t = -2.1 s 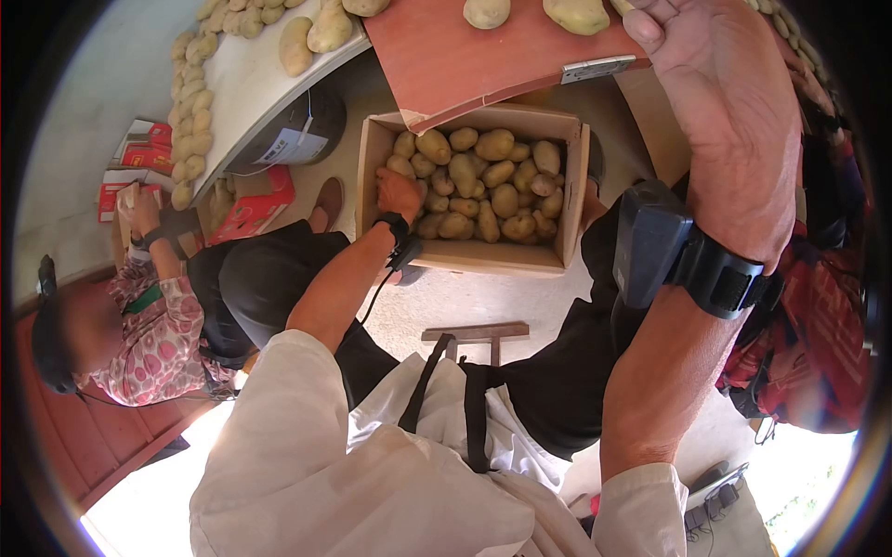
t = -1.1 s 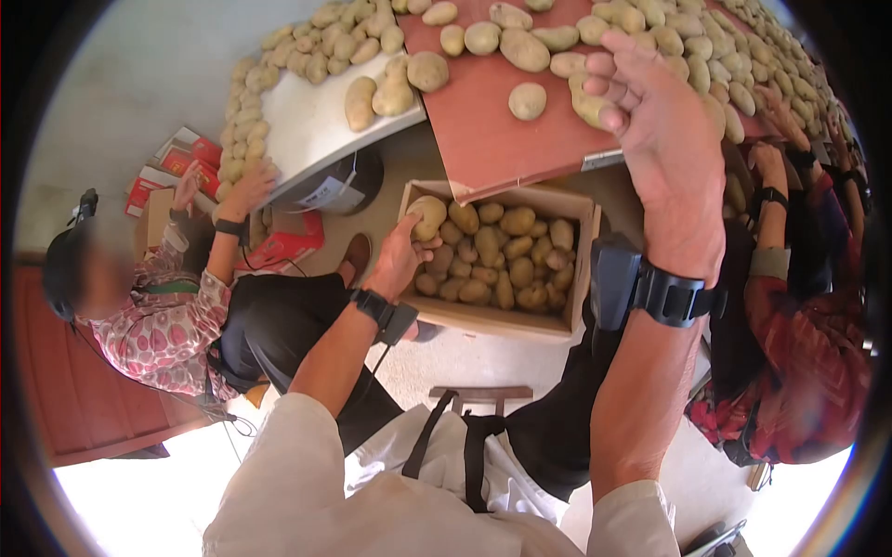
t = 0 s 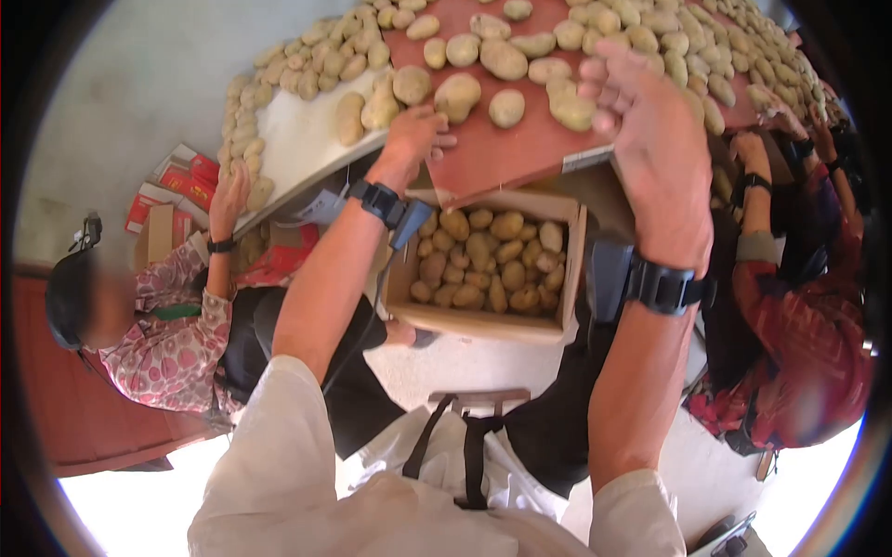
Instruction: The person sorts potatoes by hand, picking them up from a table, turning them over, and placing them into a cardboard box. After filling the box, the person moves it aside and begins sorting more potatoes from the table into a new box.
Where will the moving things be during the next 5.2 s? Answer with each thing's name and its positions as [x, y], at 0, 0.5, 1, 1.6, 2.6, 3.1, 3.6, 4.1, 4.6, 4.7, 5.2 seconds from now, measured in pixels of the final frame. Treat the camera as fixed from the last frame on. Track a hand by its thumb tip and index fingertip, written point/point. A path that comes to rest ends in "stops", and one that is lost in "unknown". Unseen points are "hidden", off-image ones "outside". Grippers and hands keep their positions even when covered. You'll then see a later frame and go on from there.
long yellow potato: [454, 223] [454, 223] [453, 232] [452, 243] [424, 207] [536, 145] [554, 125] [541, 108] stops
left hand: [444, 114]/[436, 111] [411, 224]/[417, 220] [466, 217]/[449, 217] [444, 232]/[451, 234] [431, 212]/[422, 201] [544, 159]/[507, 141] [572, 137]/[539, 142] [550, 131]/[542, 155] [438, 250]/[438, 256] [434, 266]/[432, 268] [481, 259]/[462, 249]

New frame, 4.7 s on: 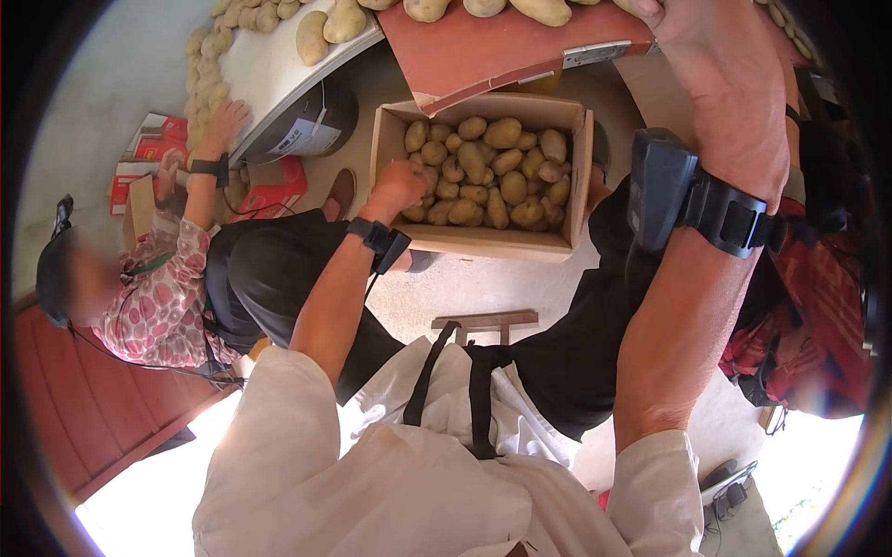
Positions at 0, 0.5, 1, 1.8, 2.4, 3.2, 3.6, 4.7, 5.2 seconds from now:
tapered greenish potato: [472, 162] [472, 162] [472, 142] [471, 89] outside hidden hidden hidden outside
left hand: [423, 174]/[421, 179] [476, 167]/[455, 159] [489, 164]/[469, 141] [470, 93]/[457, 61] outside [424, 144]/[427, 141] [477, 142]/[475, 152] [502, 131]/[495, 138] [484, 147]/[495, 147]

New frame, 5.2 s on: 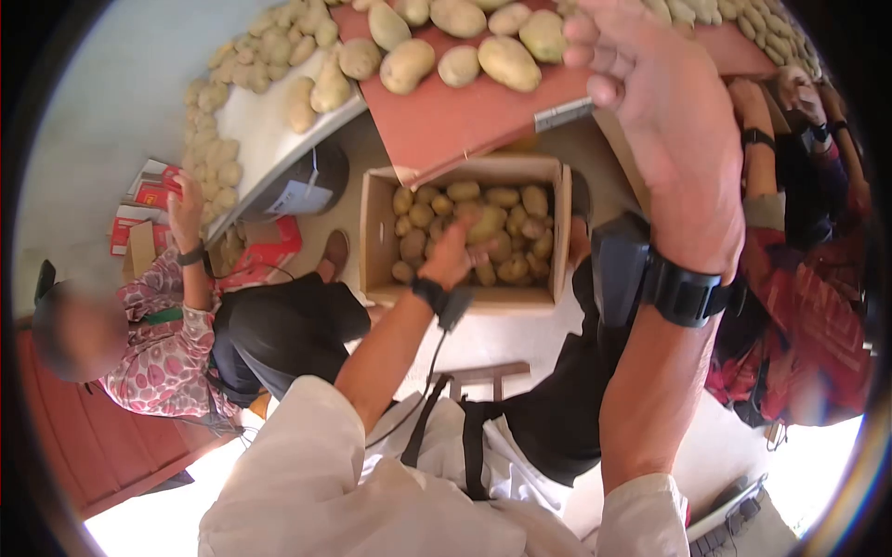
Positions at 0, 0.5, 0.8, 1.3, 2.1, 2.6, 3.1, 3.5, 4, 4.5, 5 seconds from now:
large oval potato: [484, 223] [432, 247] [405, 161] outside hidden hidden hidden hidden hidden hidden hidden
left hand: [467, 215]/[479, 211] [417, 247]/[429, 238] [390, 160]/[405, 149] outside [318, 145]/[342, 126] [258, 176]/[277, 162] [214, 207]/[226, 189] [203, 206]/[213, 190] [200, 207]/[213, 188] [205, 216]/[220, 194] [193, 236]/[209, 209]
right hand: [630, 6]/[586, 1] [612, 12]/outside [629, 24]/[600, 10] [667, 56]/[637, 35] [619, 72]/[581, 52] [449, 265]/[450, 255] [466, 252]/[469, 242] [429, 234]/[429, 212] [402, 216]/[400, 194] [407, 228]/[403, 203] [414, 247]/[405, 223]

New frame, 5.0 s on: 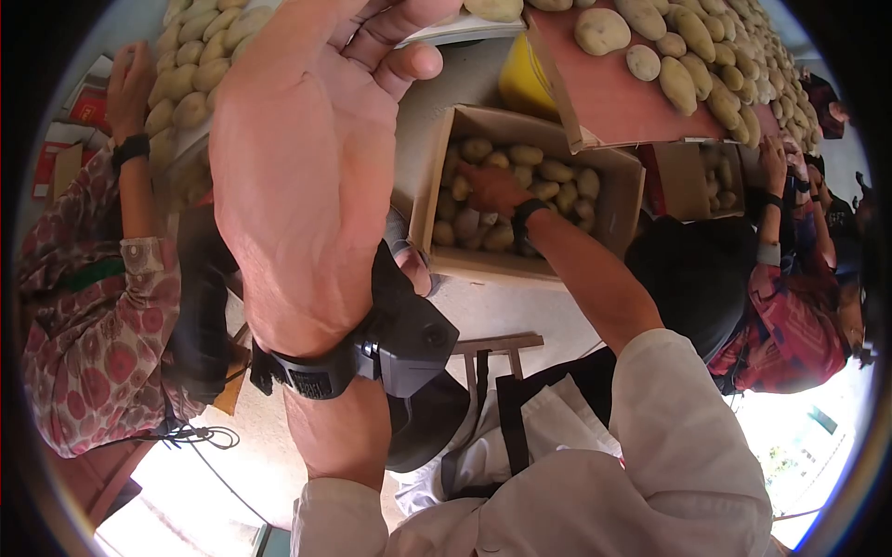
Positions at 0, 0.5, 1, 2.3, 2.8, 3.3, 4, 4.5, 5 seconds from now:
oblong pale potato: hidden hidden [516, 178] [610, 70] stops
round pale potato: hidden [483, 214] [519, 238] [662, 96] stops
left hand: [437, 5]/outside outside outside outside outside outside outside outside outside
right hand: [473, 200]/[462, 171] [483, 235]/[486, 206] [526, 194]/[499, 175] [659, 126]/[684, 110] [577, 185]/[574, 175] [474, 220]/[469, 200] [451, 237]/[439, 221] [461, 246]/[442, 223] [473, 226]/[471, 199]

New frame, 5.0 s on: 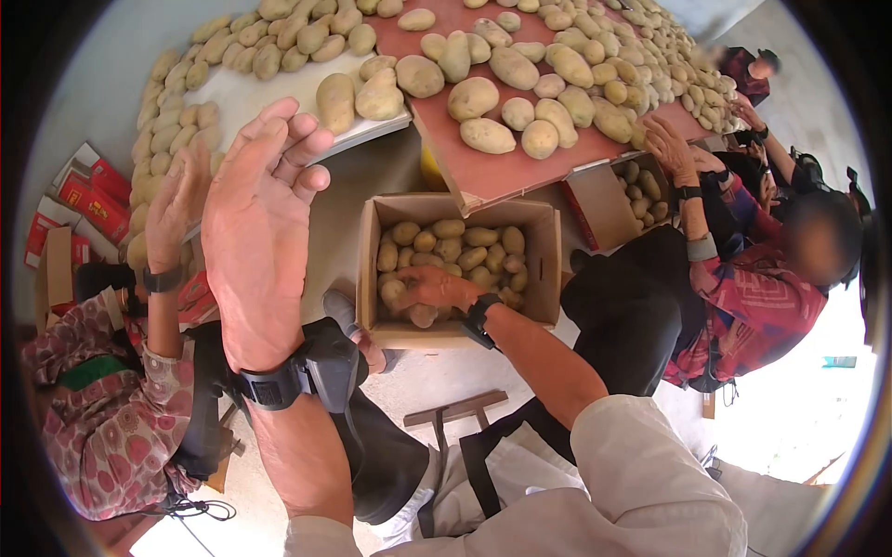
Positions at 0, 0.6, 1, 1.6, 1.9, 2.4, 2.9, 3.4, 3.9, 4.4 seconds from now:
small tan potato: [394, 294] [523, 223] [601, 147] stops
pinkish brown potato: [421, 313] [522, 268] [607, 174] [617, 176] [601, 150] [516, 79] [515, 88] stops
left hand: [263, 127]/[292, 108] [288, 120]/[311, 100] [326, 111]/[348, 93] [344, 122]/[367, 103] [346, 118]/[368, 100] [339, 118]/[360, 102] [310, 113]/[332, 94] [313, 103]/[328, 94] [338, 105]/[347, 93] [346, 106]/[357, 95]
right hand: [400, 306]/[399, 282] [533, 228]/[519, 221] [604, 166]/[597, 150] [625, 152]/[616, 156] [608, 147]/[603, 136] [536, 58]/[535, 60] [570, 128]/[559, 120] [516, 251]/[518, 248] [502, 256]/[523, 232] [499, 244]/[517, 233]

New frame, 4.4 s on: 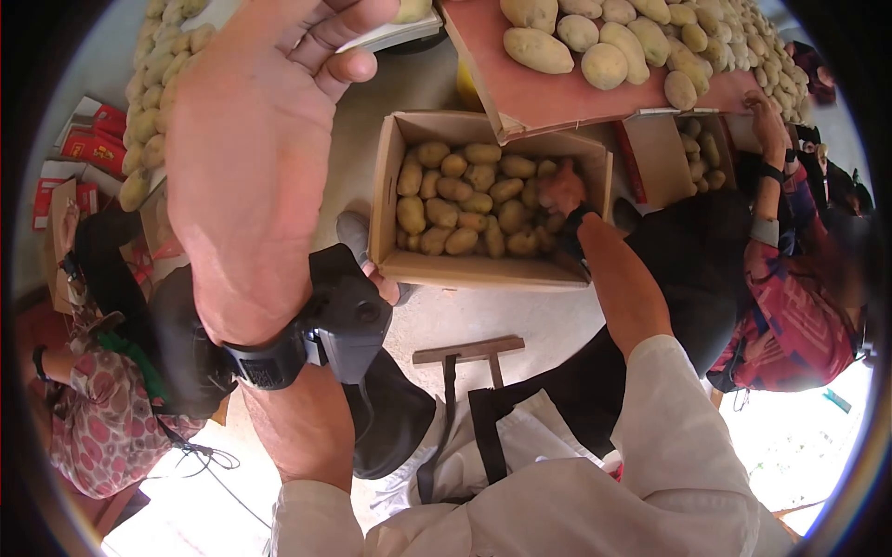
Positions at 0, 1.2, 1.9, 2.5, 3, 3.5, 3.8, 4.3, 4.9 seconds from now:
pair of yellowish potatoes: [549, 181] [482, 148] [652, 24] hidden hidden hidden hidden hidden hidden
left hand: outside [225, 4]/outside [225, 20]/outside [213, 51]/[275, 7] [257, 60]/[310, 29] [467, 197]/[466, 193] [419, 192]/[415, 194] [442, 208]/[436, 205] [462, 221]/[454, 216]
right hand: [538, 178]/[559, 169] [488, 136]/[460, 121] [657, 12]/[649, 7] outside [675, 36]/[649, 8] [764, 38]/[736, 11] [778, 39]/[762, 31] [786, 52]/[771, 39] [777, 92]/[765, 84]

